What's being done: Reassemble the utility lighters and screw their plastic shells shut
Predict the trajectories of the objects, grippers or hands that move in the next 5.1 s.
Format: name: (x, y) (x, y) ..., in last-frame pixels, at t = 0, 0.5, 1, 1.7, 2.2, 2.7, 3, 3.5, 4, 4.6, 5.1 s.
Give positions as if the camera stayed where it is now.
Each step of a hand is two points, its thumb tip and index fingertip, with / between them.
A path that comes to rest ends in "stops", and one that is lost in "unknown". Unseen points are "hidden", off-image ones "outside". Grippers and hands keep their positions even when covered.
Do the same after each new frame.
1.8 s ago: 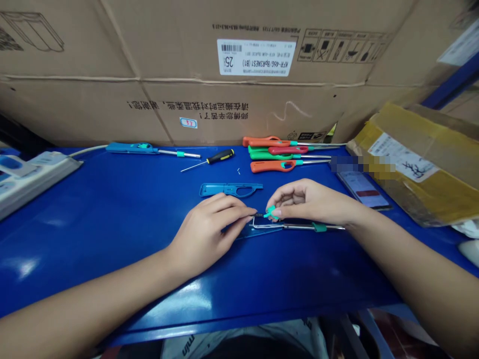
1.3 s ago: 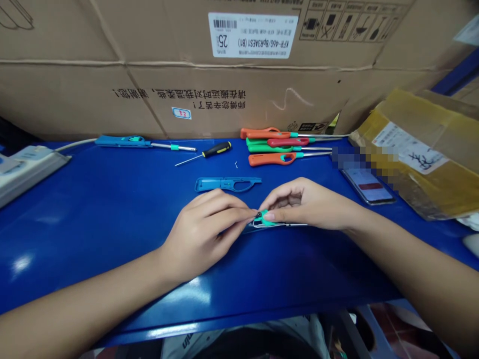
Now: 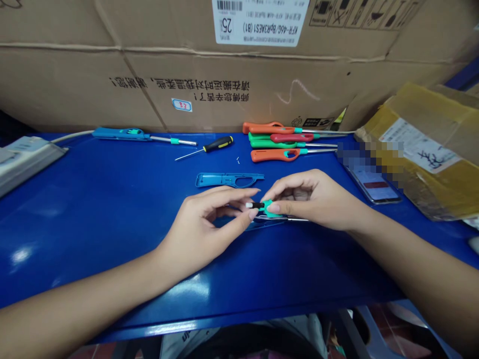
green plastic trigger: (269, 208) (265, 213) (266, 211) (257, 216) (256, 216) (259, 217) (262, 215) stops
small black piezo igniter: (255, 205) (256, 208) (253, 210) (247, 215) (249, 214) (250, 215) (253, 214) (253, 214) (253, 214) hidden hidden
left hand: (255, 214)/(265, 199) (252, 211)/(256, 213) (248, 216)/(249, 213) (237, 233)/(245, 217) (240, 232)/(251, 214) (242, 233)/(251, 218) (242, 233)/(251, 217) (242, 234)/(252, 217) (242, 234)/(253, 215) (243, 235)/(259, 213) (232, 233)/(262, 213)
right hand: (267, 216)/(263, 206) (265, 220)/(262, 211) (262, 212)/(261, 200) (255, 214)/(258, 212) (255, 214)/(260, 213) (257, 210)/(261, 214) (266, 203)/(267, 213) (278, 216)/(276, 226) (277, 217)/(277, 230) (265, 219)/(273, 221) (264, 212)/(271, 214)

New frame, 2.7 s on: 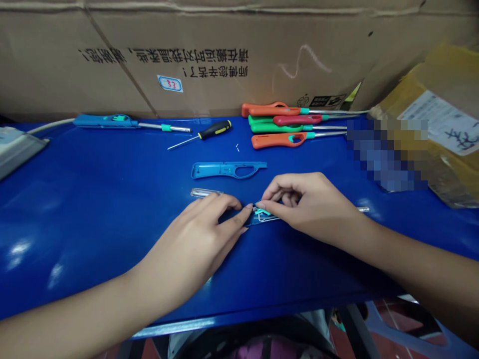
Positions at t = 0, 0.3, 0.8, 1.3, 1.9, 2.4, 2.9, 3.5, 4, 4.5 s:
metal nozzle tube with green collar and wires: (329, 210) hidden hidden hidden hidden hidden (315, 197) (314, 196) (316, 196) (312, 199)
left hand: (244, 228)/(254, 211) (244, 229)/(254, 211) (244, 229)/(254, 210) (244, 229)/(255, 208) (245, 230)/(262, 206) (233, 229)/(265, 206) (225, 227)/(251, 200) (221, 230)/(259, 209) stops
right hand: (260, 203)/(264, 206) (271, 195)/(271, 205) (284, 209)/(281, 220) (283, 209)/(283, 223) (269, 212)/(278, 214) (268, 205)/(276, 206) (294, 211)/(302, 209) (289, 209)/(300, 210) (289, 206)/(300, 208) (285, 206)/(285, 201)

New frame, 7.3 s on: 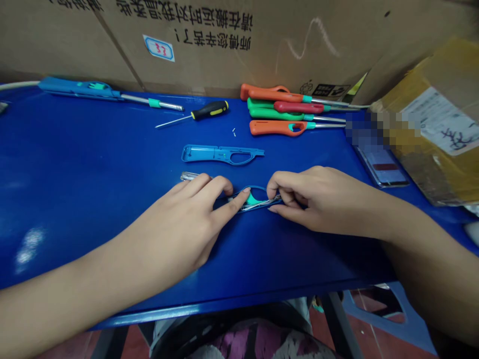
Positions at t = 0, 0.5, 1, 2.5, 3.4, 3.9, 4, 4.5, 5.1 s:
metal nozzle tube with green collar and wires: (292, 197) (289, 202) (289, 208) (300, 199) (306, 197) (308, 196) (308, 197) (310, 190) (310, 189)
right hand: (277, 210)/(275, 203) (272, 211)/(272, 205) (277, 219)/(288, 218) (280, 197)/(293, 203) (294, 202)/(302, 202) (293, 198)/(305, 209) (291, 197)/(305, 207) (287, 201)/(302, 202) (283, 201)/(302, 196)

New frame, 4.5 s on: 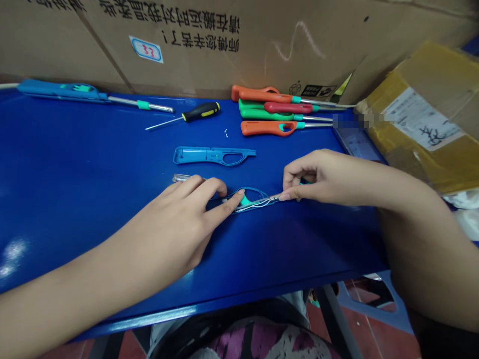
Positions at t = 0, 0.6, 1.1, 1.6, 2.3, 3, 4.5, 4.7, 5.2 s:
metal nozzle tube with green collar and wires: (301, 187) (300, 187) (305, 184) (295, 186) (293, 188) (288, 191) (287, 198) (291, 191) (300, 187)
left hand: (208, 218)/(245, 198) (211, 216)/(243, 196) (213, 210)/(244, 189) (209, 211)/(243, 192) (209, 210)/(243, 190) (206, 214)/(243, 206) (228, 213)/(245, 202) (230, 212)/(242, 192) (193, 186)/(196, 178)
right hand: (279, 199)/(294, 199) (275, 199)/(293, 194) (279, 193)/(284, 188) (264, 195)/(278, 192) (266, 195)/(264, 200) (265, 200)/(262, 204) (262, 197)/(265, 204) (264, 199)/(259, 198) (258, 204)/(254, 207)

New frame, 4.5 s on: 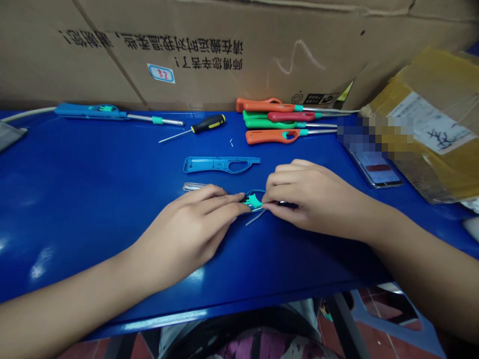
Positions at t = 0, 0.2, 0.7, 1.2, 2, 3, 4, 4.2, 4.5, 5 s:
metal nozzle tube with green collar and wires: (290, 204) (293, 198) (302, 195) (302, 195) (302, 195) (294, 198) stops
clear gas tank with metal valve: (199, 187) (199, 187) (198, 189) (218, 196) (231, 211) (233, 211) (232, 213) (233, 212) (233, 213) (232, 217)
left hand: (235, 219)/(250, 208) (236, 218)/(247, 199) (202, 194)/(204, 186) (217, 201)/(230, 192) (228, 219)/(242, 209) (229, 217)/(244, 205) (230, 220)/(245, 208) (230, 220)/(245, 207) (231, 220)/(245, 208) (233, 223)/(250, 214)
right hand: (266, 204)/(270, 210) (269, 206)/(264, 205) (263, 211)/(259, 214) (258, 210)/(254, 213) (252, 213)/(249, 220) (257, 205)/(253, 213) (255, 206)/(252, 216) (255, 206)/(253, 214) (255, 206)/(251, 215) (256, 206)/(257, 217)

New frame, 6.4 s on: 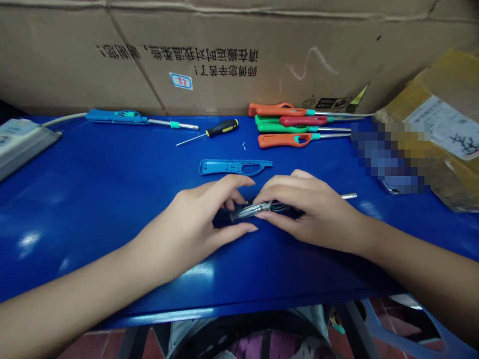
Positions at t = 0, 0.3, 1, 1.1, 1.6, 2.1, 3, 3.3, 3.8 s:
green plastic trigger: hidden hidden (277, 207) (277, 207) (271, 206) (268, 201) (263, 200) stops
blue lighter shell half: (242, 213) (239, 211) (247, 213) (247, 213) (244, 213) (254, 206) (251, 202) stops
metal nozzle tube with green collar and wires: (326, 201) (325, 201) (331, 194) (331, 194) (331, 196) (314, 198) (311, 197) (310, 200) (308, 201)
left hand: (251, 226)/(252, 187) (227, 221)/(233, 201) (248, 217)/(253, 208) (248, 217)/(252, 207) (245, 213)/(249, 204) (247, 218)/(262, 211) (231, 218)/(263, 210) stops
right hand: (261, 213)/(255, 208) (263, 211)/(260, 206) (260, 219)/(257, 216) (260, 226)/(255, 214) (259, 217)/(253, 212) (281, 203)/(273, 195) (279, 204)/(274, 207) (277, 202)/(272, 207) (274, 206)/(270, 208)

